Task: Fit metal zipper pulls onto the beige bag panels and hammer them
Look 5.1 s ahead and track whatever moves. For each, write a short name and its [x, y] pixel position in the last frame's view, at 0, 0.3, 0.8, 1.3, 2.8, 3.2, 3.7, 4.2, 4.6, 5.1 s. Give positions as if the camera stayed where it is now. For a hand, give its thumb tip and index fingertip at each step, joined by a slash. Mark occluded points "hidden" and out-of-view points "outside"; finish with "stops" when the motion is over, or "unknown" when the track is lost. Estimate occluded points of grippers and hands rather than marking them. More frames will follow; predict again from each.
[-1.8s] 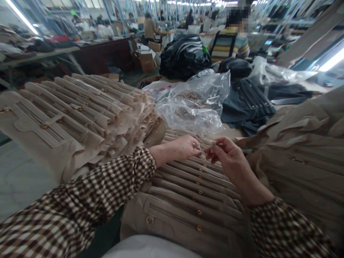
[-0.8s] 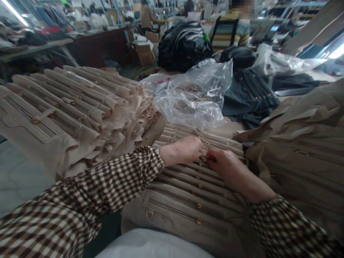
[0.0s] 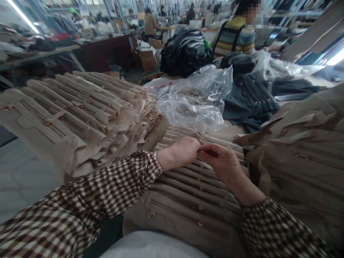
zipper pull with beige tab: [198, 149] [197, 148] [205, 152] [203, 163] hidden hidden hidden hidden hidden hidden
zipper pull with beige tab: hidden hidden hidden hidden [197, 153] [208, 164] [202, 169] [202, 169] [199, 165] hidden
left hand: [195, 152]/[195, 155] [193, 150]/[195, 152] [203, 152]/[204, 152] [199, 160]/[196, 162] [198, 158]/[199, 159] [207, 165]/[205, 168] [200, 169]/[193, 169] [199, 169]/[192, 170] [195, 163]/[195, 165] [209, 165]/[206, 160]
right hand: [199, 153]/[199, 152] [195, 150]/[195, 152] [209, 156]/[210, 155] [208, 165]/[205, 168] [197, 155]/[197, 155] [209, 167]/[208, 170] [207, 172]/[206, 177] [207, 173]/[208, 179] [206, 171]/[206, 175] [201, 163]/[200, 164]

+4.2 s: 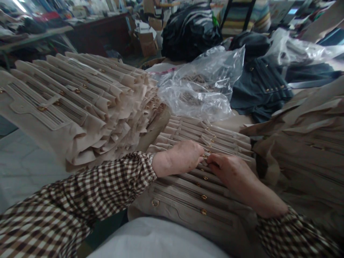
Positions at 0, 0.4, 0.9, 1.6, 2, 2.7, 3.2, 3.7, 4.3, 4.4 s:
zipper pull with beige tab: hidden hidden [206, 149] [203, 164] [202, 164] hidden hidden hidden hidden hidden
zipper pull with beige tab: hidden hidden hidden hidden hidden [203, 157] [211, 157] [207, 175] [204, 173] [203, 173]
left hand: [204, 159]/[196, 159] [200, 152]/[200, 154] [217, 154]/[212, 150] [201, 165]/[195, 165] [198, 164]/[191, 164] [209, 152]/[214, 149] [217, 152]/[204, 157] [206, 173]/[197, 175] [199, 169]/[193, 170] [200, 169]/[194, 170]
right hand: [211, 163]/[212, 169] [211, 161]/[211, 165] [208, 152]/[206, 153] [209, 169]/[205, 174] [208, 168]/[207, 173] [201, 162]/[199, 162] [216, 159]/[216, 160] [213, 177]/[208, 181] stops

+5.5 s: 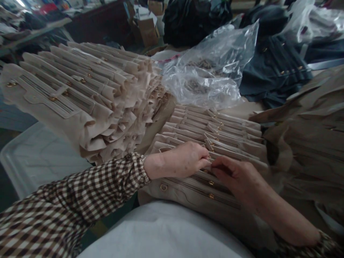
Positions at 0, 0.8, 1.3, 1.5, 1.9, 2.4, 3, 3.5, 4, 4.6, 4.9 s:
zipper pull with beige tab: hidden hidden hidden hidden [211, 150] [216, 177] [212, 181] [209, 178] stops
left hand: [208, 163]/[201, 168] [201, 162]/[194, 165] unknown
right hand: [212, 169]/[210, 171] [212, 171]/[210, 175] [197, 156]/[193, 157] [193, 159]/[192, 158] [213, 157]/[209, 159] [216, 182]/[208, 174] [215, 185]/[218, 192] [218, 182]/[215, 187] [218, 183]/[215, 186] [217, 182]/[215, 185] [218, 179]/[214, 182]

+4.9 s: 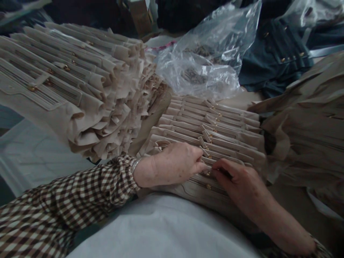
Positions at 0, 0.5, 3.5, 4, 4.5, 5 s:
small mallet with yellow and black head: hidden hidden hidden [280, 142] [266, 123] [239, 132]
left hand: [205, 165]/[198, 164] [217, 138]/[219, 152] [201, 70]/[199, 61] [229, 93]/[228, 90] [225, 131]/[220, 113] [215, 119]/[214, 108]
right hand: [216, 170]/[212, 173] [193, 161]/[189, 160] [259, 156]/[258, 134] [284, 165]/[282, 151] [257, 136]/[249, 130] [239, 146]/[236, 138]

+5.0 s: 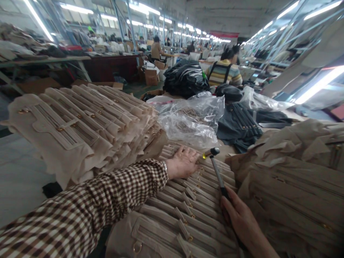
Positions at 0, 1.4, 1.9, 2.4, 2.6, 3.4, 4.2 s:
small mallet with yellow and black head: [220, 181] [224, 178] [229, 187] [232, 191] [224, 197] [224, 198] [227, 198]
left hand: [201, 166]/[200, 156] [196, 170]/[197, 157] [196, 169]/[197, 157] [199, 164]/[200, 157] [198, 158]/[200, 161] [196, 161]/[200, 163] [197, 160]/[197, 164]
right hand: [221, 196]/[219, 186] [231, 196]/[227, 181] [233, 208]/[230, 190] [236, 211]/[232, 197] [227, 220]/[225, 205] stops

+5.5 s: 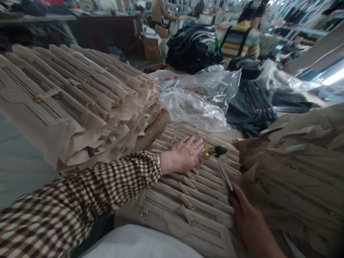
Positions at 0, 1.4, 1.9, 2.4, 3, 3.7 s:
small mallet with yellow and black head: [226, 177] hidden [230, 206] [247, 209] [222, 214] [244, 218]
left hand: [198, 159]/[202, 148] [196, 204]/[196, 174] [190, 197]/[194, 173] [188, 195]/[194, 173] [186, 194]/[190, 174] [192, 176]/[195, 159]

